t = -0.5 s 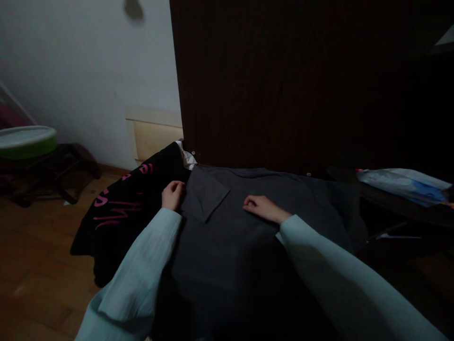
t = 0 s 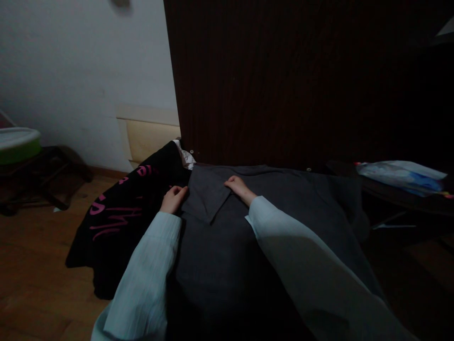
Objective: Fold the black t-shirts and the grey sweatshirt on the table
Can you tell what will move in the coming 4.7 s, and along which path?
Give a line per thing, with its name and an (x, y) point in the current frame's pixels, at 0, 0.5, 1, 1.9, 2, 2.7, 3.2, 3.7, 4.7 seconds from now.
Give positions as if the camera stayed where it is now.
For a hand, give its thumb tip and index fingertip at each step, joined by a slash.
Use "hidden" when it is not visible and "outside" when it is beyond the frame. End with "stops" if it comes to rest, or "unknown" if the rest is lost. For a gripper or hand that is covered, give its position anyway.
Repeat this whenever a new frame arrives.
dark grey t-shirt: (241, 239) (243, 240) (247, 240) (254, 252) (254, 249) (254, 239) (253, 241) (249, 256) (260, 243)
left hand: (188, 187)/(185, 195) (193, 188)/(189, 198) (191, 189)/(188, 198) (199, 198)/(190, 200) (199, 199)/(189, 201) (198, 196)/(191, 200) (198, 198)/(190, 201) (197, 198)/(190, 201) (204, 233)/(212, 231)
right hand: (225, 184)/(228, 183) (226, 188)/(226, 190) (235, 192)/(237, 191) (222, 220)/(225, 229) (230, 213)/(234, 222) (244, 199)/(247, 198) (239, 205)/(242, 201) (228, 214)/(231, 219) (253, 204)/(253, 202)

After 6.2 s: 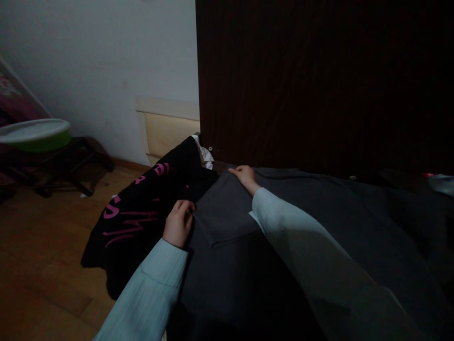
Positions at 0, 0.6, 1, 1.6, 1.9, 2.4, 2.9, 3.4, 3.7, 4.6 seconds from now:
dark grey t-shirt: (254, 248) (257, 246) (262, 263) (286, 249) (286, 247) (331, 279) (325, 287) (315, 275) (313, 268) (279, 233)
left hand: (188, 216)/(195, 212) (199, 210)/(195, 212) (200, 211)/(202, 200) (203, 210)/(202, 201) (208, 213)/(206, 203) (369, 272)/(356, 250) (353, 246)/(340, 238) (346, 237)/(329, 226) (338, 250)/(338, 234) (339, 240)/(342, 238)
right hand: (230, 170)/(234, 175) (233, 177)/(236, 168) (214, 219)/(219, 196) (376, 265)/(360, 262) outside outside (402, 264)/(373, 235) (369, 199)/(354, 192) (339, 186)/(322, 184) (336, 180)/(345, 185)

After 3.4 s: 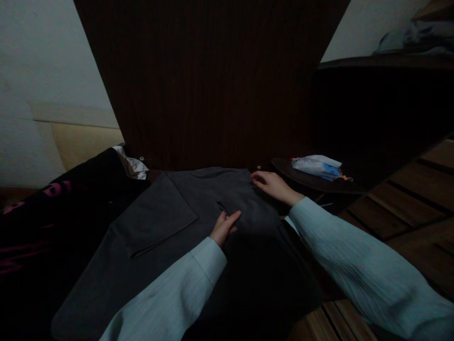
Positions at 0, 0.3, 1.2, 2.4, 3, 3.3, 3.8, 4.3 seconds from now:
dark grey t-shirt: (228, 248) (231, 244) (209, 225) (228, 239) (228, 239) (203, 227) (204, 239) (203, 244)
left hand: (241, 212)/(237, 207) (239, 223)/(241, 211) (240, 215)/(244, 214) (222, 207)/(226, 197) (223, 213)/(223, 203) (222, 213)/(224, 202) (202, 212)/(207, 205) (130, 222)/(120, 222)
right hand: (255, 182)/(249, 179) (246, 176)/(238, 176) (247, 172)/(254, 175) (277, 187)/(275, 183) (239, 185)/(243, 179) (244, 200)/(245, 191) stops

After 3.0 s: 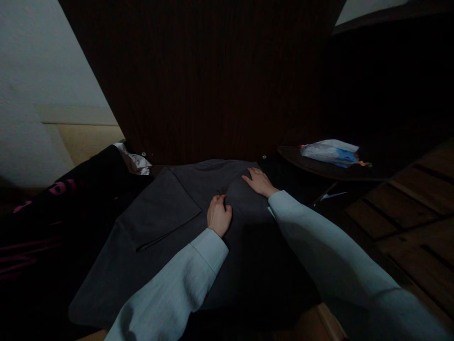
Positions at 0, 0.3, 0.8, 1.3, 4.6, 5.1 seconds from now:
dark grey t-shirt: (233, 232) (206, 221) (209, 232) (206, 238) (216, 239) (219, 243)
left hand: (226, 206)/(226, 196) (225, 206)/(227, 195) (204, 206)/(209, 198) (134, 218)/(125, 217) unknown
right hand: (243, 177)/(247, 170) (247, 193)/(249, 183) (250, 193)/(249, 183) (250, 193)/(249, 185) (195, 178)/(196, 175) (196, 182)/(192, 178)

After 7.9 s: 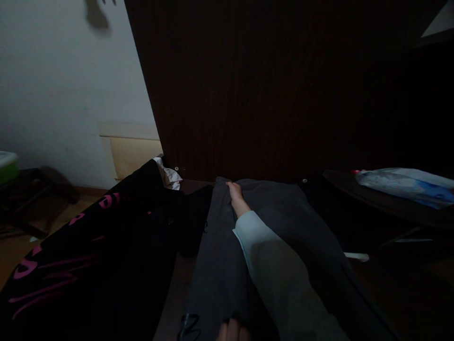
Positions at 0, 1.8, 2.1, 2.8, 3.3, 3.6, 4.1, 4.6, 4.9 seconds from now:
dark grey t-shirt: (238, 260) (238, 266) (238, 268) (240, 272) (248, 273) (252, 281) (270, 286) (269, 280) (269, 280)
right hand: (226, 184)/(225, 186) (222, 184)/(220, 175) (219, 186)/(219, 180) (218, 181)/(219, 183) (219, 185)/(222, 179) (217, 244)/(219, 219) (297, 202)/(299, 203) (309, 213)/(317, 216) (302, 216)/(303, 213)

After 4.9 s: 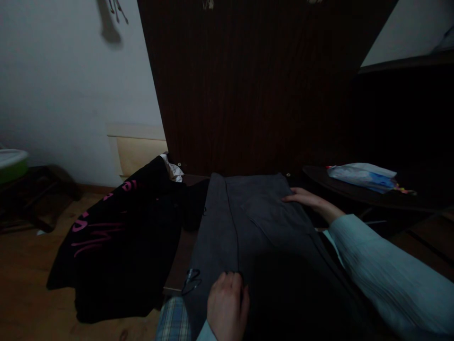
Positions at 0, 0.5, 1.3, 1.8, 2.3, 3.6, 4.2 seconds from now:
dark grey t-shirt: (253, 244) (243, 248) (244, 254) (245, 256) (242, 259) (238, 253) (237, 254)
left hand: (238, 287)/(242, 295) (237, 286)/(241, 293) (335, 314)/(338, 305) outside outside/(255, 335) (242, 340)/(248, 338) outside/(254, 327)
right hand: (281, 200)/(282, 197) (247, 198)/(249, 201) (239, 205)/(241, 210) (241, 202)/(242, 206) (240, 195)/(244, 200) (236, 187)/(239, 183) (244, 208)/(243, 201)

